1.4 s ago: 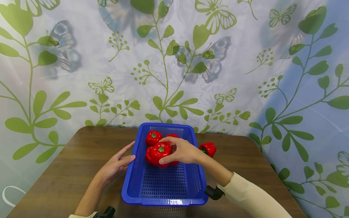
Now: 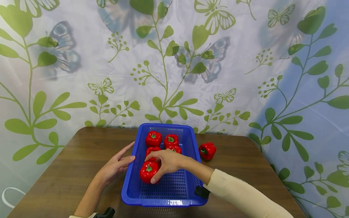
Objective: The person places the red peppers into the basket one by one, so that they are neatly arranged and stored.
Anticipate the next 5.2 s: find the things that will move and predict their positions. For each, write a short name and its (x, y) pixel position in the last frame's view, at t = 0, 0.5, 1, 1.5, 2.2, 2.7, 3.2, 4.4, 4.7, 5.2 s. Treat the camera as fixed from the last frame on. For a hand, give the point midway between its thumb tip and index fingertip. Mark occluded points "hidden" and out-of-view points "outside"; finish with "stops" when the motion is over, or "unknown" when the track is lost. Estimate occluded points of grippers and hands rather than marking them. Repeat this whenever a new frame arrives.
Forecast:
right hand: (150, 172) (150, 173) (151, 174) (151, 174) (153, 173) (160, 163) (174, 151) (207, 139) (207, 145) (207, 147)

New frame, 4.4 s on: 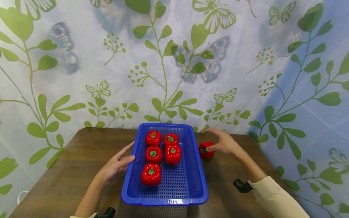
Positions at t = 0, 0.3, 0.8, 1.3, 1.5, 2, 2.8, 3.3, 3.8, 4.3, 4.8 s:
right hand: (208, 140) (208, 146) (208, 148) (208, 150) (207, 150) (207, 149) (208, 151) (209, 150) (211, 150) (214, 147) (214, 146)

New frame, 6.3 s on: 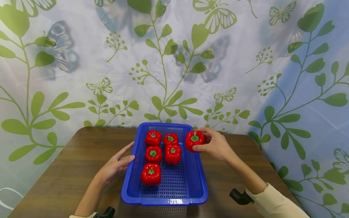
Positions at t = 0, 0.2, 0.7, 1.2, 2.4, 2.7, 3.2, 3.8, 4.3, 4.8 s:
red bell pepper: (195, 141) (191, 143) (185, 149) (180, 154) (176, 167) (175, 169) (175, 172) (173, 173) stops
right hand: (197, 140) (194, 141) (187, 147) (183, 152) (178, 165) (175, 166) (174, 170) (173, 173) stops

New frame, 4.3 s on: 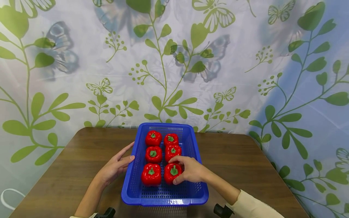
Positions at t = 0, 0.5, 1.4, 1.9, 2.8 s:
right hand: (174, 174) (173, 175) (173, 172) (174, 174) (179, 163)

